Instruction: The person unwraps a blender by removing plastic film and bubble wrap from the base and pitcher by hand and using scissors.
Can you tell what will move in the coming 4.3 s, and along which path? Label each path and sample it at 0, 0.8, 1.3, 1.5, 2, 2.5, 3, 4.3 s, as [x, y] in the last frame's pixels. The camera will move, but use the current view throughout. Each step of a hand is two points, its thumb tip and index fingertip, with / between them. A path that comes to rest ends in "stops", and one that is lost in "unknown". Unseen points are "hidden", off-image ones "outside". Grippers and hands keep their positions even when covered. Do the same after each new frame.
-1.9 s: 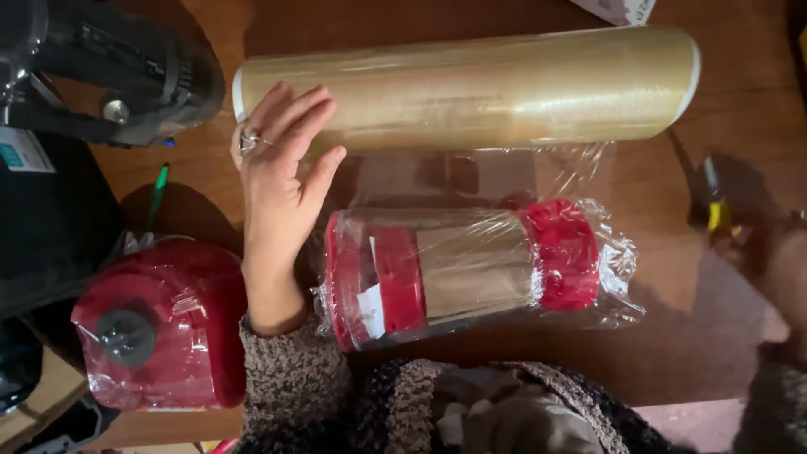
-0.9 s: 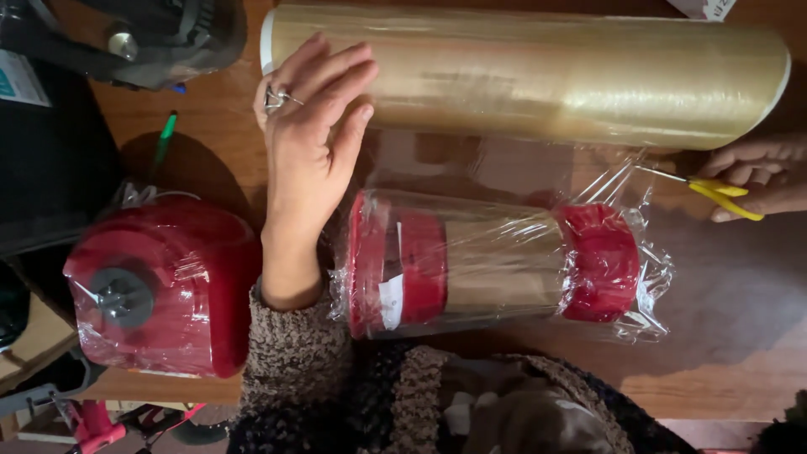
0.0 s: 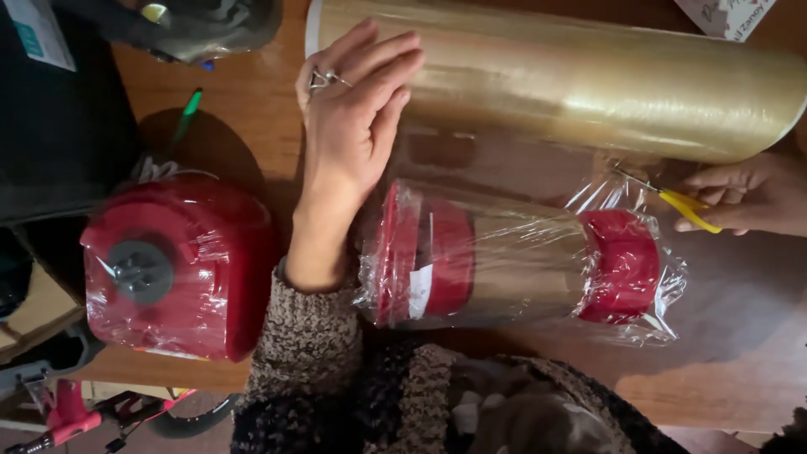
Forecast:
yellow-handled scissors: [668, 197] [639, 189] [628, 185] [627, 182] [590, 188] [548, 187] [497, 173] [732, 217]
roll of plastic film: [557, 78] [519, 78] [490, 69] [486, 67] [485, 69] [480, 69] [437, 49] [573, 84]
left hand: [407, 87]/[418, 57] [401, 66]/[407, 30] [401, 59]/[402, 24] [402, 57]/[404, 18] [408, 60]/[407, 22] [381, 50]/[388, 9] [389, 44]/outside [367, 63]/[374, 32]
right hand: [692, 223]/[680, 193] [664, 211]/[647, 182] [660, 203]/[642, 176] [658, 199]/[642, 186] [629, 200]/[610, 169] [584, 207]/[573, 172] [552, 171]/[529, 157] [735, 240]/[755, 229]

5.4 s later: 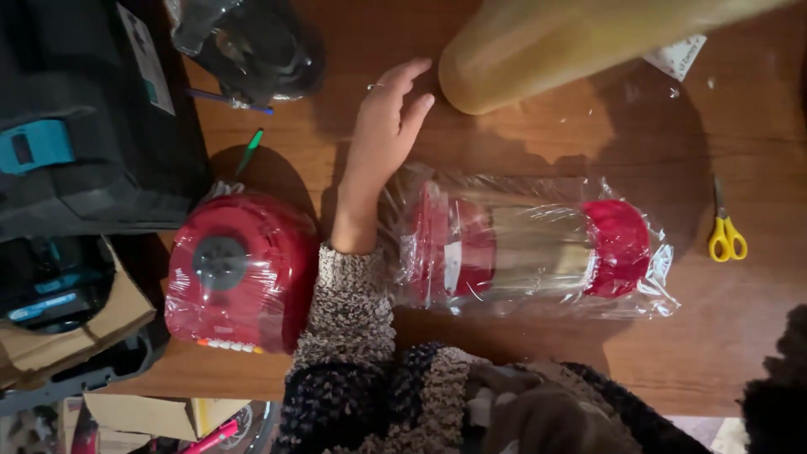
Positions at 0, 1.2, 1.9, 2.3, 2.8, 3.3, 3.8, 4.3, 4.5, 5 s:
film-wrapped blender pitcher with red ends: [527, 248] [527, 248] [527, 248] [527, 248] [487, 260] [489, 309] [493, 395] [468, 412] [478, 410] [475, 364]
left hand: [430, 97]/[425, 59] [411, 104]/[393, 61] [379, 207]/[373, 173] [378, 206]/[376, 190] [377, 207]/[376, 208] [369, 247]/[372, 244] [378, 321]/[377, 323] [380, 353]/[372, 356] [382, 346]/[376, 350] [384, 430]/[386, 295]

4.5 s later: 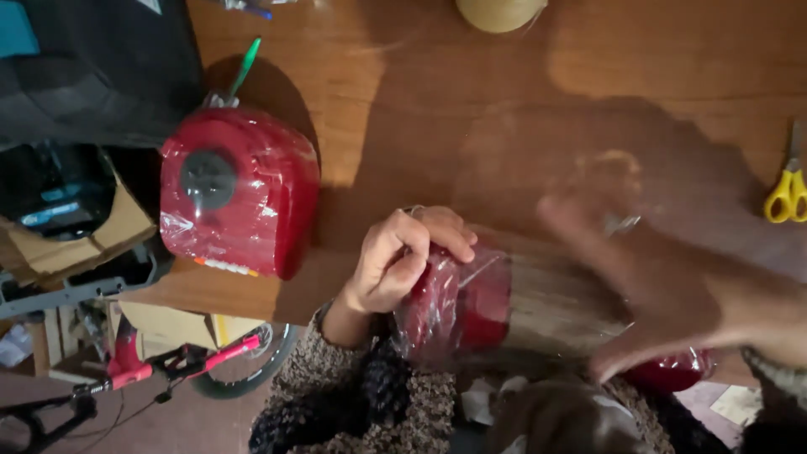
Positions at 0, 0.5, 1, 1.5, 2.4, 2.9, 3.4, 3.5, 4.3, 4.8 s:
film-wrapped blender pitcher with red ends: [555, 313] [529, 257] outside [712, 427] [737, 416] outside [723, 246] [707, 228] [696, 196] [690, 195]
left hand: [423, 253]/[417, 255] [424, 337]/[438, 188] [477, 270]/[490, 134] [459, 213]/[489, 160] [446, 143]/[464, 118] [419, 135]/[427, 126] [674, 131]/[654, 53] [674, 126]/[643, 51] [663, 109]/[602, 80] [676, 115]/[600, 82]
right hand: [606, 345]/[571, 227] [572, 356]/[544, 247] [595, 270]/[578, 171] [556, 224]/[547, 163] [533, 212]/[559, 163] [566, 217]/[593, 168] [744, 176]/[693, 175] [730, 165]/[693, 162] [760, 143]/[746, 173] [690, 159]/[667, 186]

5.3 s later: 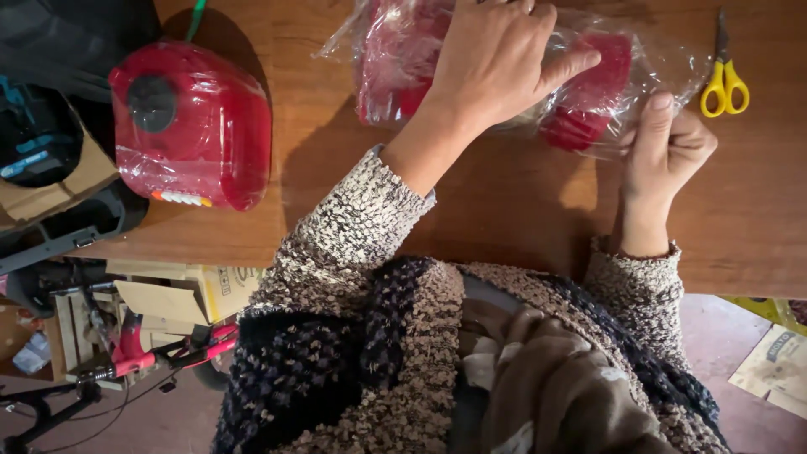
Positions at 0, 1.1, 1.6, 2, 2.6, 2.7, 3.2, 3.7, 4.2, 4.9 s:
film-wrapped blender pitcher with red ends: [494, 73] [495, 70] [501, 64] [503, 69] [495, 115] [492, 119] [495, 143] [501, 149] [501, 146] [472, 135]
left hand: [597, 57]/[525, 32] [574, 14]/outside [572, 9]/outside [578, 16]/outside [579, 195]/[551, 49] [564, 202]/[562, 61] [528, 223]/[568, 117] [542, 182]/[564, 137] [541, 184]/[553, 139] [541, 167]/[624, 115]
right hand: [666, 100]/[636, 144] [554, 99]/[594, 14] [572, 135]/[591, 103] [548, 187]/[557, 146] [650, 208]/[761, 148] [640, 219]/[733, 192] [598, 231]/[707, 140] [575, 179]/[593, 46] [552, 193]/[558, 61] [549, 246]/[553, 132]

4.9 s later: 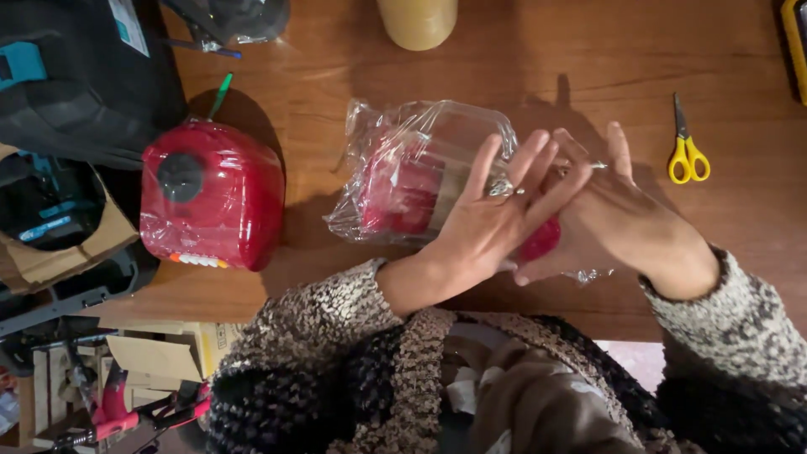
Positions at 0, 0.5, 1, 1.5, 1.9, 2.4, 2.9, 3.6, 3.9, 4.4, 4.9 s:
film-wrapped blender pitcher with red ends: [456, 187] [468, 192] [470, 187] [458, 208] [450, 208] [448, 209] [448, 203] [456, 198] stops
left hand: [518, 213]/[580, 170] [510, 232]/[577, 160] [513, 220]/[587, 161] [528, 243]/[558, 201] [528, 251]/[548, 214] [527, 249]/[559, 225] [505, 224]/[561, 191] [524, 224]/[545, 186] [522, 221]/[541, 183] [514, 215]/[540, 179] [512, 213]/[543, 172]
right hand: [528, 284]/[527, 184] [570, 287]/[581, 159] [602, 236]/[581, 204] [563, 241]/[554, 229] [589, 201]/[574, 148] [561, 233]/[519, 218] [574, 202]/[561, 184] [550, 193]/[564, 192] [546, 188]/[560, 187] [612, 231]/[612, 227] [543, 279]/[552, 251]

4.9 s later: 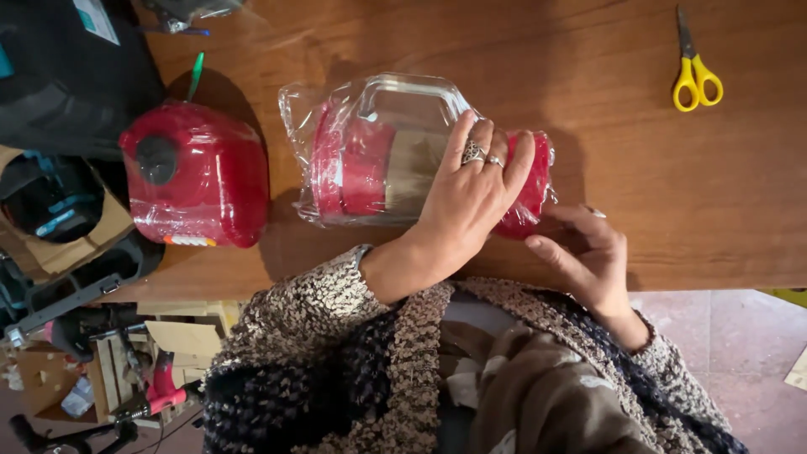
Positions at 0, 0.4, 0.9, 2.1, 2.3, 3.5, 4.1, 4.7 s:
film-wrapped blender pitcher with red ends: [429, 164] [430, 163] [433, 160] [438, 128] [445, 126] [448, 123] [447, 126] [430, 116]
left hand: [495, 177]/[523, 129] [499, 174]/[522, 126] [490, 180]/[528, 121] [492, 201]/[532, 86] [496, 195]/[526, 96] [498, 191]/[524, 94] [501, 198]/[532, 93] [488, 197]/[529, 74]
right hand: [535, 244]/[543, 213] [523, 232]/[528, 209] [531, 253]/[573, 205] [511, 206]/[540, 171] [522, 214]/[560, 166] [574, 176]/[569, 151] [570, 112]/[561, 93] [533, 100]/[557, 89]

